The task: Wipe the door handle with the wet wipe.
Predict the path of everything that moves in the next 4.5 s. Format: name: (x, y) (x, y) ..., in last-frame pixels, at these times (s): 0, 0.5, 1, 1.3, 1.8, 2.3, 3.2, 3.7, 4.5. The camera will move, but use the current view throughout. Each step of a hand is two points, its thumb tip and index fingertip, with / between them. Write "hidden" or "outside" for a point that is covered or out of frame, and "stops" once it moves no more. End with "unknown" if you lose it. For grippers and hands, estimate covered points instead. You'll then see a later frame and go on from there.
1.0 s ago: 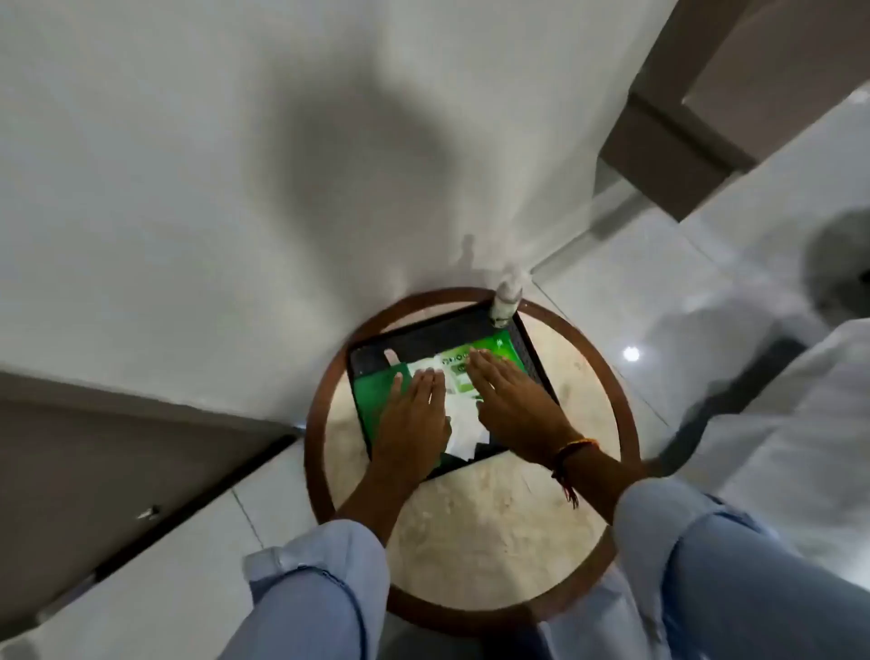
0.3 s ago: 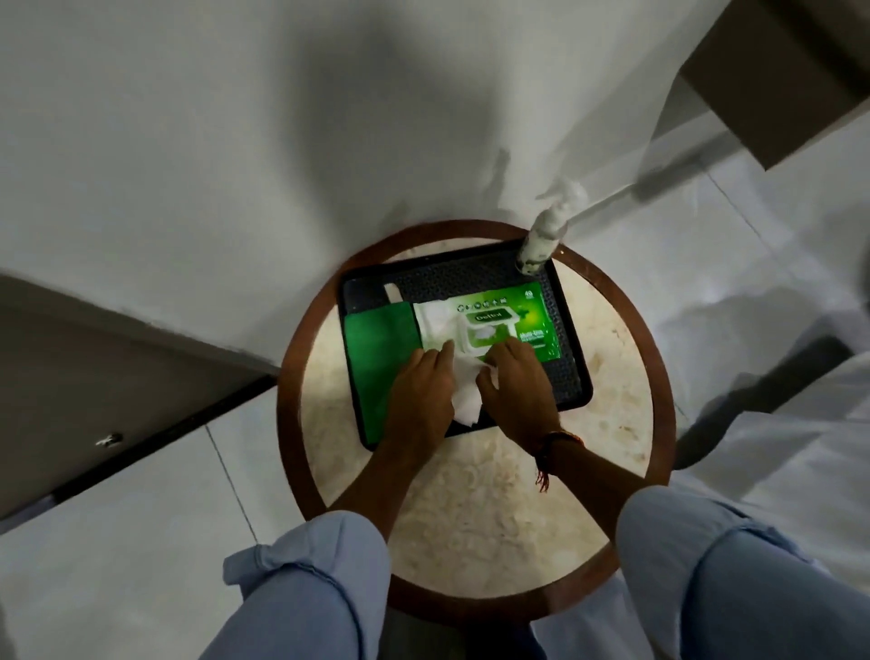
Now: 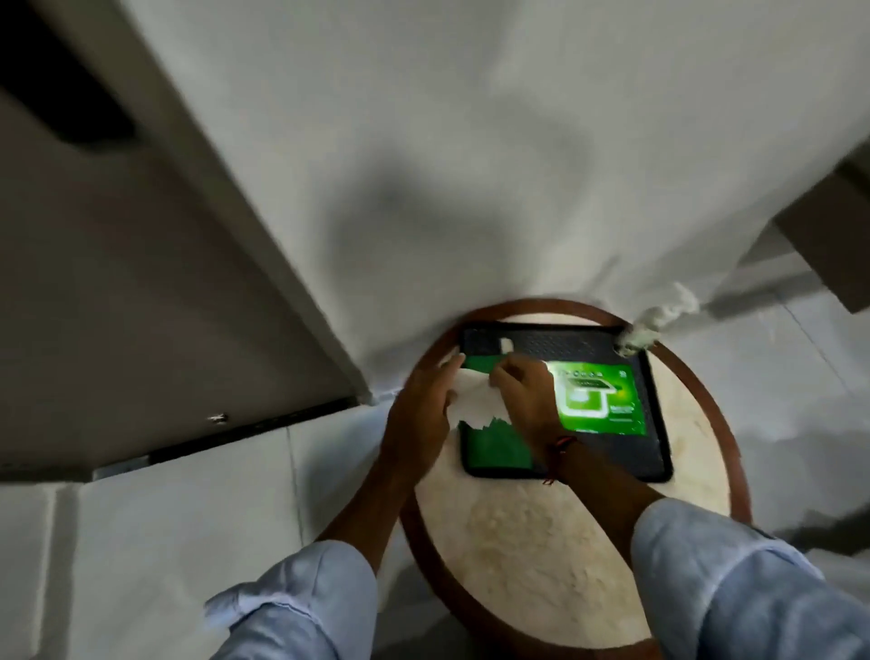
white wet wipe: (476, 400) outside outside outside outside outside outside outside outside
left hand: (448, 388)/(453, 352) (47, 327)/(46, 288) outside outside (104, 47)/outside (78, 109)/outside outside outside (18, 110)/outside
right hand: (494, 379)/(493, 393) (101, 285)/(88, 311) unknown

